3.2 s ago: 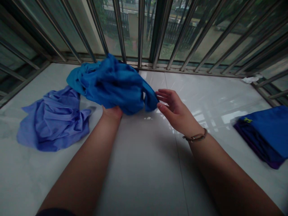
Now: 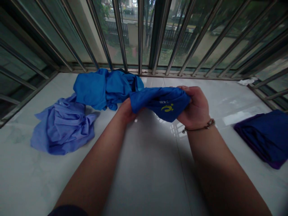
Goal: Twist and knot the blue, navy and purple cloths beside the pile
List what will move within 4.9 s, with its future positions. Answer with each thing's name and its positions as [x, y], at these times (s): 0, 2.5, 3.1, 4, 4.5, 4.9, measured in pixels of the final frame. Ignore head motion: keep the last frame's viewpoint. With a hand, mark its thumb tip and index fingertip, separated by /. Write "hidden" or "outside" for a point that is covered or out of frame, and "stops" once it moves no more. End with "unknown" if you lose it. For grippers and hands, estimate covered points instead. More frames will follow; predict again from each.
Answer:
blue cloth with yellow logo: [163, 102] [144, 128] [143, 108] [122, 101] [104, 104] [104, 104]
navy cloth: [266, 133] [266, 133] [266, 133] [266, 133] [266, 133] outside
left hand: [140, 94]/[143, 93] [144, 110]/[143, 102] [145, 104]/[151, 105] [143, 93]/[150, 100] [125, 91]/[125, 91] [122, 91]/[122, 91]

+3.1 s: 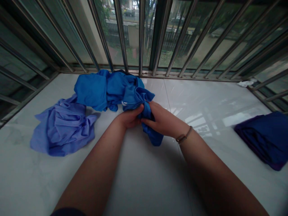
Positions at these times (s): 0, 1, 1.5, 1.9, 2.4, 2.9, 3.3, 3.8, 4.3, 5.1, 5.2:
blue cloth with yellow logo: [144, 109] [123, 102] [104, 105] [104, 105] [99, 107] stops
navy cloth: [266, 135] [266, 135] [266, 135] outside [271, 125] [154, 116] [154, 116] [155, 117] [154, 110] [157, 117] [158, 118]
left hand: [146, 105]/[152, 106] [144, 94]/[150, 101] [125, 92]/[126, 92] [123, 92]/[123, 92] [133, 91]/[139, 95] [145, 101]/[146, 98] [144, 97]/[148, 99] [148, 107]/[151, 105] [142, 94]/[149, 98] [139, 92]/[147, 97] [140, 93]/[148, 97]
right hand: [144, 118]/[137, 104] [225, 95]/[212, 98] [252, 88]/[236, 99] [253, 91]/[249, 106] [225, 77]/[226, 89] [142, 117]/[145, 122] [156, 115]/[149, 104] [153, 96]/[151, 104] [172, 85]/[173, 102] [186, 77]/[178, 87] [177, 79]/[171, 89]

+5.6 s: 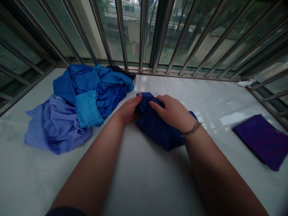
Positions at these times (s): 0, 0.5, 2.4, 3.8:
navy cloth: [160, 126] [158, 124] [176, 143] [162, 120]
left hand: [142, 93]/[150, 99] [144, 97]/[152, 99] [152, 117]/[155, 110] [147, 119]/[154, 111]
right hand: [150, 102]/[154, 106] [145, 105]/[153, 99] [166, 101]/[160, 124] [179, 79]/[168, 93]

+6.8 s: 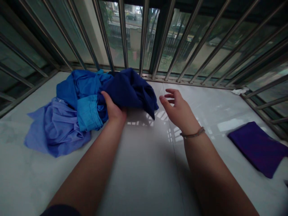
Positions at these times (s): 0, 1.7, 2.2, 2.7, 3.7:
purple cloth: [258, 147] hidden [167, 134] [155, 130] [163, 121]

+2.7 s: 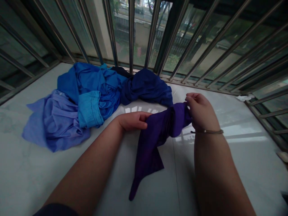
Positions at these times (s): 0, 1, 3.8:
purple cloth: [158, 132] [168, 124] [154, 111]
left hand: [148, 123]/[158, 123] [153, 122]/[159, 108] [147, 105]/[148, 102]
right hand: [183, 94]/[185, 95] [167, 96]/[158, 104] [163, 107]/[165, 103]

